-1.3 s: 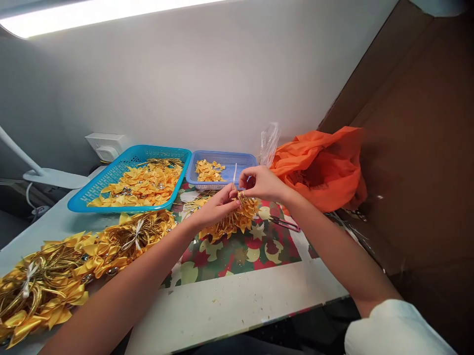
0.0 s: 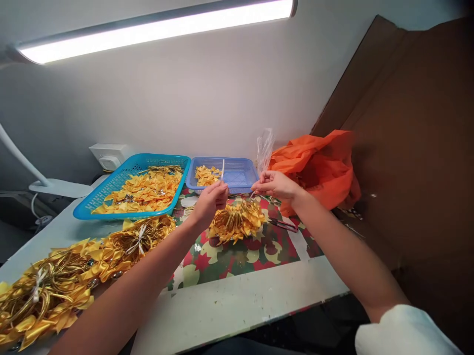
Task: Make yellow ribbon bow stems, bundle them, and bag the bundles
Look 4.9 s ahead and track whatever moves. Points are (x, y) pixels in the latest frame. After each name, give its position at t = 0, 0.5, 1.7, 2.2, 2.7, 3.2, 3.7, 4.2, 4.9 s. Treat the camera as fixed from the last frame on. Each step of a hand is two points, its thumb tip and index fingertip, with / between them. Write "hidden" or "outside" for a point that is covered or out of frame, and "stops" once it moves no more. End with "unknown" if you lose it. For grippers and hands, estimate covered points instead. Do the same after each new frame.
bundle of yellow ribbon bows with white tie: (237, 220) (236, 235) (250, 213) (253, 227) (246, 229) (239, 225) (214, 210) (219, 196) (250, 229)
left hand: (231, 184)/(217, 196) (226, 177)/(210, 195) (218, 173)/(208, 191) (233, 192)/(222, 207) (253, 207)/(248, 211) (242, 193)/(218, 203) (222, 174)/(193, 184) (230, 174)/(197, 172) (263, 197)/(234, 199)
right hand: (252, 187)/(265, 181) (258, 225)/(260, 219) (290, 206)/(276, 210) (275, 212)/(280, 217) (262, 198)/(265, 203) (262, 195)/(257, 190) (262, 214)/(257, 213) (259, 216)/(255, 216) (267, 213)/(263, 214)

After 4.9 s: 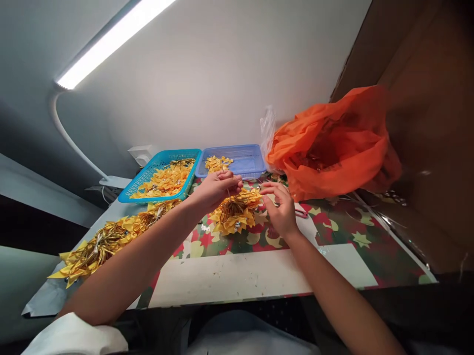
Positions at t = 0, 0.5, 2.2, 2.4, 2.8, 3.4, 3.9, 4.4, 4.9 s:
bundle of yellow ribbon bows with white tie: (236, 211) (231, 205) (241, 189) (245, 207) (236, 187) (228, 182) (237, 197) (237, 211) (238, 214)
left hand: (248, 179)/(221, 182) (242, 177)/(217, 180) (260, 151)/(228, 150) (262, 176)/(236, 169) (240, 136)/(214, 145) (221, 141)/(209, 161) (243, 154)/(229, 167) (237, 175)/(233, 182) (249, 196)/(242, 196)

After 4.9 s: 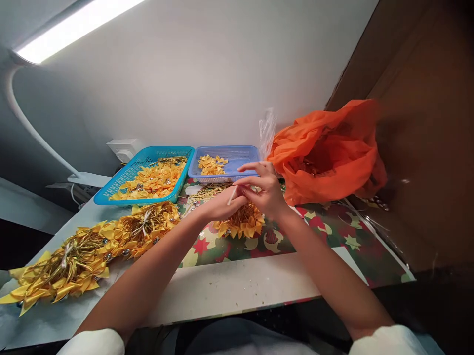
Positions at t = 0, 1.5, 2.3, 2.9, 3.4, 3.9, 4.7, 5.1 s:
bundle of yellow ribbon bows with white tie: (240, 220) (233, 219) (237, 217) (234, 214) stops
left hand: (250, 200)/(243, 200) (232, 190)/(243, 185) (234, 187)/(240, 187) (231, 183)/(240, 187) (226, 191)/(231, 194) (219, 208)/(219, 212) (223, 207)/(219, 213) (222, 204)/(214, 214)
right hand: (240, 184)/(234, 189) (235, 200)/(238, 204) (227, 194)/(236, 194) (231, 196)/(236, 192) (252, 192)/(252, 188) (261, 197)/(256, 200) (241, 197)/(241, 202) (242, 196)/(246, 202)

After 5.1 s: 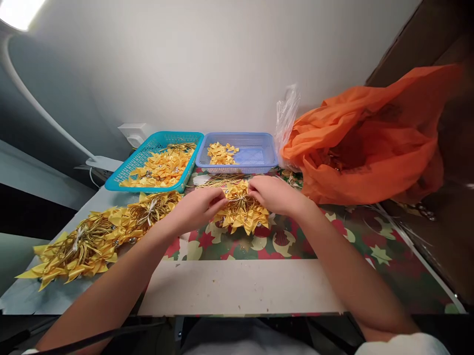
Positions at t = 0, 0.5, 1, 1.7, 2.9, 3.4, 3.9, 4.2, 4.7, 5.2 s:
bundle of yellow ribbon bows with white tie: (243, 208) (243, 210) (242, 211) (242, 214) (242, 217) (242, 218) (241, 218) (241, 219) (240, 218) (232, 218)
left hand: (228, 198)/(219, 208) (240, 193)/(239, 196) (240, 199)/(238, 197) (238, 198)/(238, 199) (237, 198)/(237, 201) (238, 198)/(236, 204) (238, 200)/(236, 203) (238, 200)/(235, 204) (239, 196)/(232, 200) (235, 194)/(229, 198)
right hand: (251, 190)/(256, 198) (239, 193)/(240, 197) (235, 193)/(236, 193) (236, 200)/(237, 196) (241, 201)/(237, 193) (239, 203)/(233, 193) (238, 199)/(231, 194) (237, 196)/(235, 198) (237, 195)/(237, 199) (234, 197)/(236, 204)

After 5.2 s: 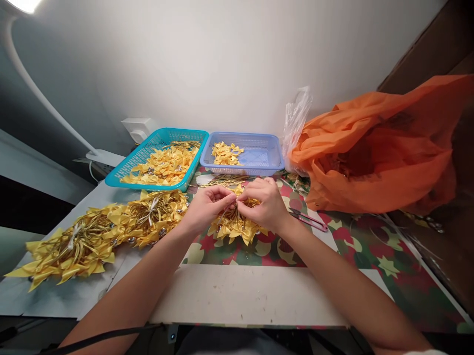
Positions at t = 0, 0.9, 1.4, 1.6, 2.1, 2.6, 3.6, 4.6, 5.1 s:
bundle of yellow ribbon bows with white tie: (237, 221) (237, 219) (239, 218) (239, 219) (239, 218) (241, 218) (238, 216) (237, 211) (232, 213)
left hand: (242, 197)/(234, 201) (240, 201)/(233, 200) (234, 200)/(233, 203) (235, 202)/(234, 206) (235, 203)/(238, 206) (233, 206)/(241, 205) (231, 204)/(230, 205) (228, 202)/(227, 200) (226, 192)/(222, 195)
right hand: (239, 200)/(241, 207) (240, 197)/(240, 193) (239, 199)/(230, 195) (234, 202)/(229, 201) (238, 200)/(237, 203) (234, 200)/(238, 190) (244, 199)/(249, 194) (249, 194)/(257, 187) (239, 201)/(232, 201)

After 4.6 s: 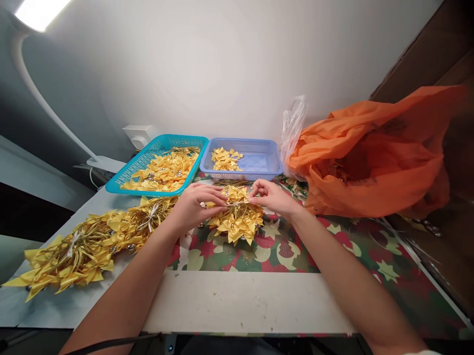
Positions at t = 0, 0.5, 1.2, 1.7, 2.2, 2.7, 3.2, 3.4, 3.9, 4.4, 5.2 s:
bundle of yellow ribbon bows with white tie: (236, 216) (232, 218) (237, 220) (232, 219) (251, 213) (280, 210) (275, 209) (261, 215) (220, 214) (120, 193) (87, 228)
bundle of yellow ribbon bows with white tie: (150, 220) (150, 220) (150, 220) (150, 220) (156, 225) (151, 222) (149, 222) (155, 227) (155, 227) (150, 238) (150, 238)
bundle of yellow ribbon bows with white tie: (71, 253) (71, 253) (71, 253) (71, 253) (71, 253) (71, 253) (71, 253) (71, 253) (71, 253) (68, 258) (78, 288)
left hand: (227, 207)/(227, 206) (225, 197)/(222, 201) (229, 201)/(225, 208) (108, 217)/(110, 221) (151, 221)/(149, 225) (140, 214)/(135, 222) (133, 213)/(130, 219) (143, 218)/(139, 226) (149, 224)/(150, 225) (33, 272)/(22, 256) (69, 307)/(65, 297)
right hand: (249, 200)/(256, 192) (239, 206)/(232, 206) (239, 203)/(233, 200) (243, 210)/(235, 212) (263, 200)/(251, 205) (292, 193)/(278, 198) (287, 193)/(273, 200) (273, 199)/(260, 205) (234, 201)/(223, 208) (131, 182)/(120, 195) (69, 218)/(74, 208)

